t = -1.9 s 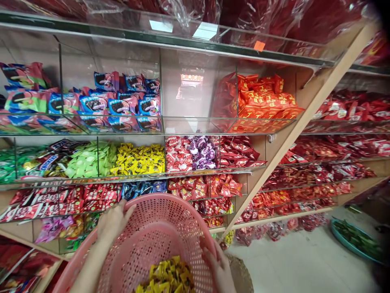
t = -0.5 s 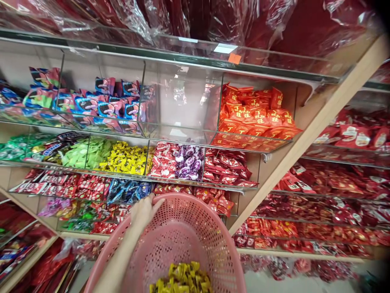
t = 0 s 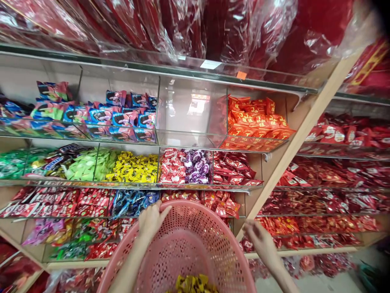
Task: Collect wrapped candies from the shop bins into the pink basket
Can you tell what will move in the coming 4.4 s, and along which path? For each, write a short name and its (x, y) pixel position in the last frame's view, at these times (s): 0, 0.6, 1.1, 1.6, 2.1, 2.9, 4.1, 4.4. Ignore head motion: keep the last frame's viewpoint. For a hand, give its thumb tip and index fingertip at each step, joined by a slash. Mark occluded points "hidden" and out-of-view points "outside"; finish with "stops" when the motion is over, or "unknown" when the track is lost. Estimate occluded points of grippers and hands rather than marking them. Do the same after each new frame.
pink plastic basket: (180, 259) (174, 253) (172, 256) (172, 258) (169, 258) (174, 250) stops
purple wrapped candy: hidden hidden (196, 161) (196, 176) (198, 262) (202, 274) stops
left hand: (169, 206)/(162, 207) (165, 204)/(159, 198) (167, 203)/(160, 199) (167, 203)/(160, 198) (167, 203)/(161, 198) (166, 203)/(160, 199) (165, 203)/(160, 201) (165, 203)/(159, 203)
right hand: (244, 223)/(241, 223) (201, 167)/(192, 161) (198, 165)/(196, 164) (197, 179)/(193, 170) (205, 265)/(202, 257) (184, 172)/(187, 161) (191, 176)/(188, 169) (192, 176)/(187, 171)

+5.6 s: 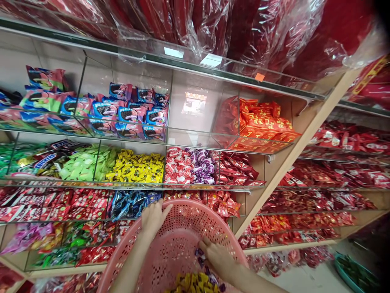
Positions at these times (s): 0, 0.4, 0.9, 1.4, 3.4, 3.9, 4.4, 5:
handful of purple candies: hidden hidden hidden hidden (198, 230) (206, 254) (206, 255) hidden
right hand: (212, 259)/(201, 250) (205, 265)/(203, 251) (200, 190)/(203, 189) (204, 162)/(197, 151) (206, 227)/(196, 222) (224, 272)/(208, 261) (216, 270)/(209, 259) (199, 173)/(191, 162)

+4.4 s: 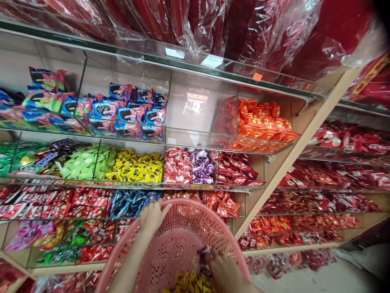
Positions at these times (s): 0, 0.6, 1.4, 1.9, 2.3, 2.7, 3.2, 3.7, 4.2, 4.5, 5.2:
handful of purple candies: hidden hidden hidden (197, 161) (200, 164) (195, 228) (199, 259) hidden hidden hidden hidden
purple wrapped candy: hidden (185, 264) (184, 263) (184, 263) (185, 263) (185, 262) (185, 263) (184, 262) (183, 259) (184, 245) hidden
right hand: (214, 270)/(208, 259) (198, 173)/(190, 162) (197, 172)/(192, 167) (196, 170)/(195, 164) (197, 173)/(197, 168) (200, 238)/(194, 231) (208, 277)/(197, 265) unknown

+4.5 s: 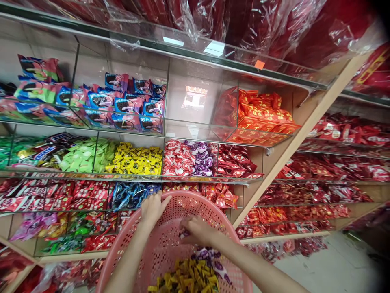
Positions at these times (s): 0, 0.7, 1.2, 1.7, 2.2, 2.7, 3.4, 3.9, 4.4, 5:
pink plastic basket: (176, 250) (176, 246) (177, 244) (178, 241) (178, 240) (178, 243) (176, 250) (176, 250) (176, 247) (177, 244)
handful of purple candies: hidden hidden hidden hidden hidden (195, 154) (210, 242) (207, 243) hidden hidden
right hand: (184, 245)/(182, 232) (203, 228)/(203, 222) (194, 152)/(194, 149) (191, 148)/(189, 143) (196, 146)/(194, 144) (197, 161)/(191, 152) (216, 248)/(211, 249) (214, 262)/(214, 257) (202, 237)/(202, 230) (203, 162)/(203, 158)

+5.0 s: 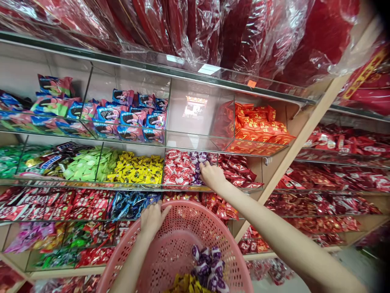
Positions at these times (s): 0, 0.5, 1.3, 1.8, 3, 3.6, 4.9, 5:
pink plastic basket: (177, 257) (176, 258) (176, 261) (175, 265) (177, 262) (177, 259) (176, 261) (176, 262)
handful of purple candies: hidden (197, 165) (200, 161) (200, 235) hidden hidden hidden hidden
right hand: (203, 171)/(203, 167) (199, 167)/(198, 168) (200, 167)/(200, 168) (202, 238)/(197, 233) (197, 202)/(198, 199) (201, 174)/(201, 173) (200, 175)/(201, 171) (200, 173)/(201, 169)

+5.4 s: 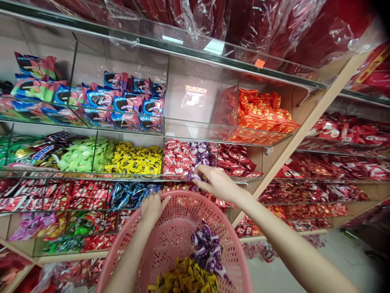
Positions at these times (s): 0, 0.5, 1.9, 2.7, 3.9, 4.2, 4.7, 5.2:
handful of purple candies: (194, 175) (197, 240) hidden hidden hidden hidden hidden hidden
right hand: (197, 179)/(197, 177) (204, 245)/(203, 239) (196, 170)/(196, 167) (191, 151)/(194, 145) (194, 155)/(194, 147) (195, 152)/(195, 145) (194, 154)/(197, 146) (195, 151)/(198, 145)

